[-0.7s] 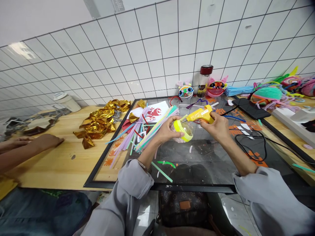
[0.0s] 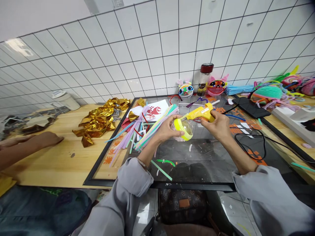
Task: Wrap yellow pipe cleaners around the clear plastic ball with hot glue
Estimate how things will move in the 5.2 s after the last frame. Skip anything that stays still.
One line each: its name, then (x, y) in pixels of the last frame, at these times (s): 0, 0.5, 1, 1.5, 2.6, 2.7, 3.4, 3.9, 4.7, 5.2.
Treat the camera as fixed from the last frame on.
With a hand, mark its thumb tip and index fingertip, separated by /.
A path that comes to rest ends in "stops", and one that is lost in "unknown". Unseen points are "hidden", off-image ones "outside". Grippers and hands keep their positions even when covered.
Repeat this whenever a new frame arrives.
yellow hot glue gun: (203, 112) (203, 113) (203, 113) (204, 112) (204, 112) (204, 112) (203, 113) (207, 114) (209, 124) (207, 124)
left hand: (186, 135)/(181, 118) (186, 135)/(181, 119) (185, 135)/(181, 118) (185, 135)/(181, 119) (185, 135)/(182, 119) (185, 135)/(182, 119) (185, 135)/(182, 119) (185, 134)/(181, 118) (183, 130)/(178, 117) (181, 129)/(177, 117)
right hand: (202, 119)/(210, 121) (201, 120)/(209, 122) (201, 120)/(209, 122) (203, 119)/(211, 121) (204, 119)/(213, 122) (204, 119)/(213, 122) (202, 119)/(212, 122) (205, 120)/(211, 122) (209, 123)/(215, 124) (212, 118)/(206, 121)

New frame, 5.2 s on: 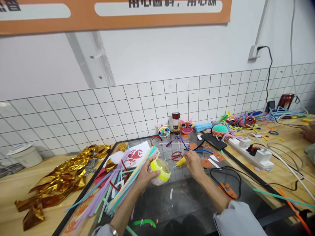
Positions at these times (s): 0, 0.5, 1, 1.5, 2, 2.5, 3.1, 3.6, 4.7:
left hand: (160, 172)/(156, 159) (161, 173)/(157, 159) (162, 176)/(159, 159) (163, 178)/(160, 160) (163, 178)/(160, 160) (163, 177)/(160, 162) (163, 176)/(161, 164) (163, 176)/(160, 164) (162, 180)/(160, 168)
right hand: (186, 155)/(183, 158) (172, 150)/(171, 151) (163, 156)/(159, 157) (165, 162)/(163, 166) (163, 164)/(160, 167) (163, 165)/(160, 168) (161, 165)/(161, 168) (162, 165)/(160, 168) (163, 159)/(159, 161)

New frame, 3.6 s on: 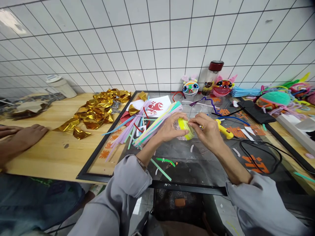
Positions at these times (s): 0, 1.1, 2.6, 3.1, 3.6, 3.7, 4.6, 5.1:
gold foil paper with brown backing: hidden hidden hidden hidden hidden hidden outside (180, 196)
left hand: (188, 133)/(187, 121) (187, 136)/(186, 125) (191, 139)/(188, 122) (193, 138)/(190, 121) (191, 137)/(188, 120) (190, 137)/(187, 120) (191, 135)/(188, 119) (189, 134)/(187, 117)
right hand: (190, 123)/(187, 125) (194, 116)/(185, 118) (198, 117)/(187, 117) (199, 119)/(191, 124) outside outside (149, 211)/(156, 224) (184, 161)/(188, 165)

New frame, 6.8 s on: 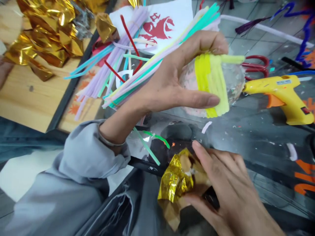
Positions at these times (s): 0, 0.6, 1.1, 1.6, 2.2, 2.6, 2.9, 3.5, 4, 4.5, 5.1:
clear plastic ball wrapped with yellow pipe cleaners: (212, 84) (212, 85) (212, 87) (212, 87) (214, 85) (213, 85) (211, 87) (212, 94) (215, 100) (215, 105) (215, 106)
gold foil paper with brown backing: (179, 184) (180, 175) (181, 162) (185, 161) (166, 218) hidden hidden hidden hidden hidden hidden
left hand: (218, 107)/(226, 66) (218, 103)/(219, 59) (222, 104)/(222, 57) (217, 103)/(224, 58) (223, 100)/(223, 56) (223, 101)/(222, 55) (217, 99)/(223, 56) (215, 109)/(221, 67) (216, 119)/(232, 78) (218, 124)/(236, 85) (221, 126)/(238, 87)
right hand: (188, 188)/(189, 144) (187, 193)/(178, 175) (188, 171)/(179, 157) (188, 162)/(188, 156) (169, 207)/(142, 228) unknown

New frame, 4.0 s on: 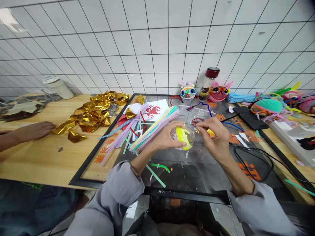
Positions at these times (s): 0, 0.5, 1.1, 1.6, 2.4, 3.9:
yellow hot glue gun: (211, 133) (211, 133) (211, 133) (211, 133) (216, 121) (207, 122)
left hand: (186, 146)/(186, 129) (188, 148)/(188, 131) (188, 148)/(188, 132) (183, 141)/(180, 126) (182, 137)/(178, 124) (182, 138)/(180, 125)
right hand: (199, 127)/(195, 128) (191, 135)/(190, 135) (190, 136)/(188, 139) (220, 118)/(216, 125) (213, 127)/(220, 124) (206, 127)/(210, 128)

